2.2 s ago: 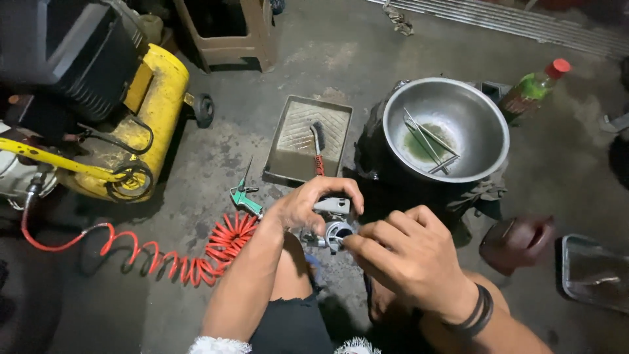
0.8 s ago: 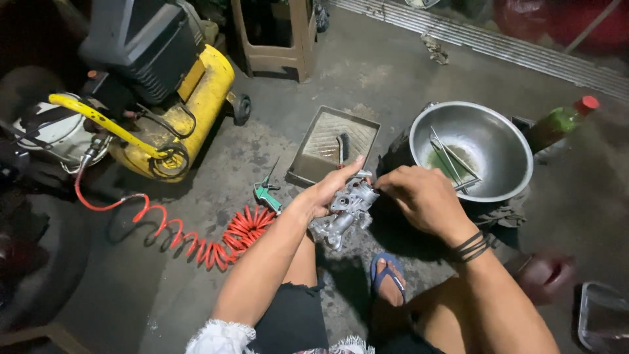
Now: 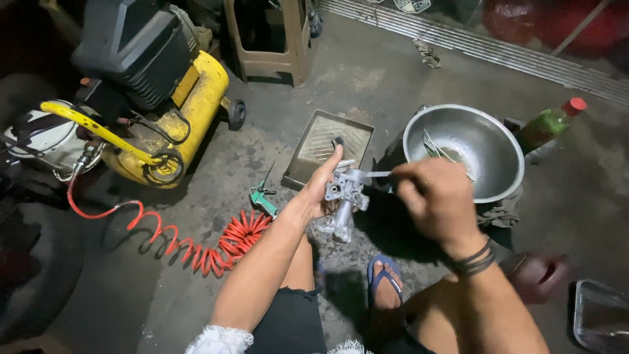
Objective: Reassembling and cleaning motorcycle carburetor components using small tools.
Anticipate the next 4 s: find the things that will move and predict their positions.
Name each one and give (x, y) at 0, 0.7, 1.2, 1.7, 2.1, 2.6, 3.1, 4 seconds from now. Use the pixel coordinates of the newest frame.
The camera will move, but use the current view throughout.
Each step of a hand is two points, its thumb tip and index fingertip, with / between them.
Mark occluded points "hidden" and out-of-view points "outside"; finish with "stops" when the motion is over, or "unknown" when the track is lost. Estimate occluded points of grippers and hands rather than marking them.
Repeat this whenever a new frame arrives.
silver carburetor body: (345, 198) (347, 198) (346, 195) (342, 189) (342, 189) (344, 188) (348, 187) (349, 181)
thin white cotton swab: (377, 174) hidden hidden hidden hidden hidden hidden (358, 185)
left hand: (340, 145)/(353, 175) (333, 141)/(347, 169) (331, 140)/(341, 166) (330, 139)/(341, 163) (327, 140)/(338, 162) (329, 139)/(338, 162) (332, 139)/(343, 161) (314, 138)/(335, 152)
right hand: (401, 182)/(394, 174) (357, 202)/(361, 193) (358, 197)/(362, 190) (355, 194)/(363, 192) (358, 197)/(362, 190) (366, 197)/(372, 199) (371, 196)/(379, 199) (367, 190)/(362, 196)

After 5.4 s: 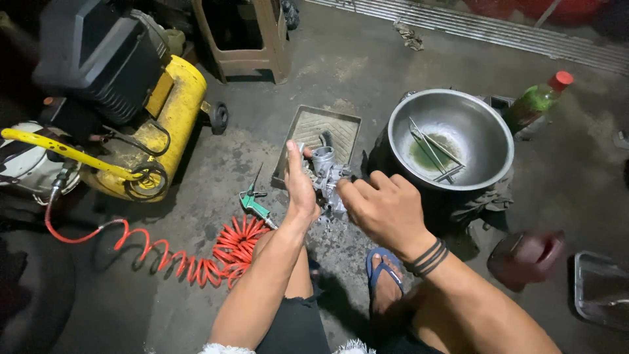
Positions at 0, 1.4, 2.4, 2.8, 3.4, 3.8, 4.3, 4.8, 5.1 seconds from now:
left hand: (288, 140)/(312, 154) (294, 147)/(314, 157) (288, 137)/(315, 154) (293, 142)/(314, 159) (293, 141)/(314, 157) (291, 142)/(312, 156) (269, 156)/(307, 157) (272, 185)/(304, 159) (280, 192)/(302, 162)

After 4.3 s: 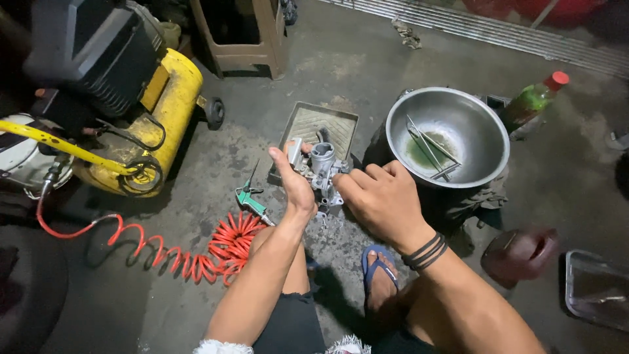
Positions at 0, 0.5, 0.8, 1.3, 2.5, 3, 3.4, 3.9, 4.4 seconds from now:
left hand: (269, 152)/(307, 154) (273, 182)/(304, 156) (281, 188)/(302, 158) (282, 194)/(299, 163) (271, 142)/(294, 150) (299, 141)/(315, 149) (306, 141)/(316, 150) (314, 144)/(316, 149) (320, 146)/(318, 150)
right hand: (338, 183)/(346, 186) (346, 192)/(345, 188) (349, 198)/(343, 190) (344, 194)/(348, 194) (360, 183)/(355, 182) (349, 190)/(347, 182) (349, 184)/(346, 183) (340, 187)/(349, 188) (341, 185)/(352, 186)

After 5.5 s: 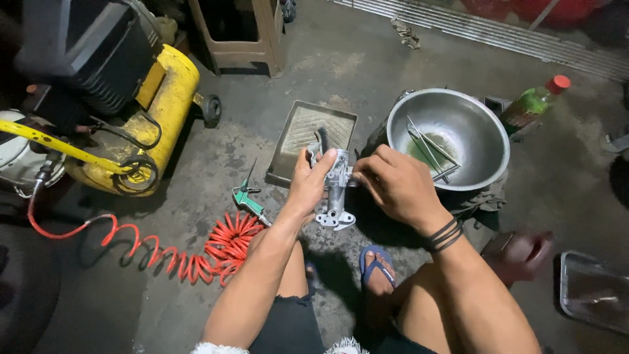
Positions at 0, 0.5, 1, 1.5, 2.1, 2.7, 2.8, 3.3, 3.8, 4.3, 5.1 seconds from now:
left hand: (337, 148)/(325, 159) (340, 151)/(326, 159) (345, 153)/(336, 158) (342, 155)/(336, 154) (343, 155)/(337, 158) (345, 157)/(338, 162) (347, 156)/(338, 162) (347, 157)/(341, 157) (347, 156)/(339, 159) (347, 156)/(338, 160) (345, 154)/(334, 161)
right hand: (359, 176)/(359, 171) (358, 178)/(365, 174) (359, 183)/(366, 178) (363, 185)/(367, 175) stops

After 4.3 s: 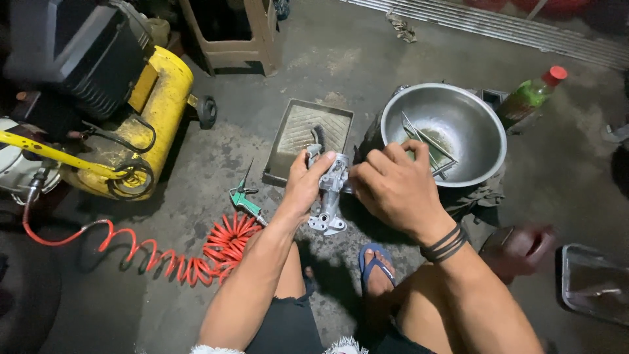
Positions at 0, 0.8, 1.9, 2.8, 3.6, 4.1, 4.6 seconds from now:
silver carburetor body: (332, 190) (330, 190) (336, 178) (358, 164) (297, 178) (253, 182) (282, 161)
thin white cotton swab: hidden hidden (372, 150) (397, 158) (326, 132) (274, 130) (333, 127)
left hand: (339, 155)/(331, 159) (338, 153)/(327, 160) (332, 165)/(326, 144) (351, 195)/(349, 144) (299, 199)/(293, 156) (269, 200)/(235, 156) (296, 178)/(264, 133)
right hand: (357, 183)/(359, 175) (357, 187)/(360, 178) (379, 152)/(378, 153) (411, 145)/(409, 145) (334, 134)/(334, 133) (281, 132)/(281, 129) (338, 135)/(341, 124)

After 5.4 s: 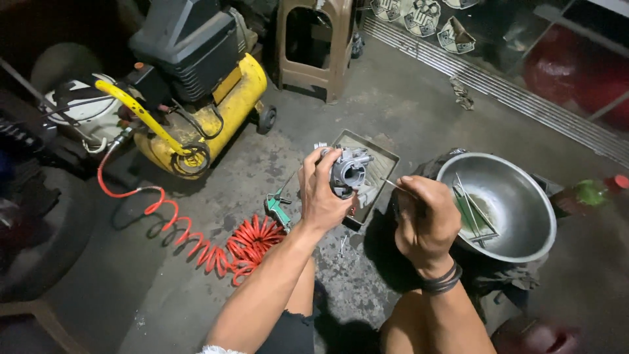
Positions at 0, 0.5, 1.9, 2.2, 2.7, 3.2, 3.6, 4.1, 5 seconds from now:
thin white cotton swab: (394, 185) (376, 182) (373, 174) (370, 171) (365, 167) (367, 168) (364, 168) (366, 172) hidden
left hand: (360, 186)/(340, 150) (353, 181)/(334, 145) (364, 180)/(351, 156) (354, 180)/(353, 153) (363, 184)/(342, 150) (361, 184)/(340, 149) (365, 186)/(345, 152) (374, 190)/(349, 153) (375, 192)/(351, 156)
right hand: (402, 191)/(402, 179) (389, 187)/(387, 180) (379, 175)/(379, 174) (371, 176)/(372, 170) (374, 176)/(373, 170) (378, 177)/(374, 171) (374, 177)/(369, 170) (374, 178)/(366, 173) (378, 179)/(374, 180)

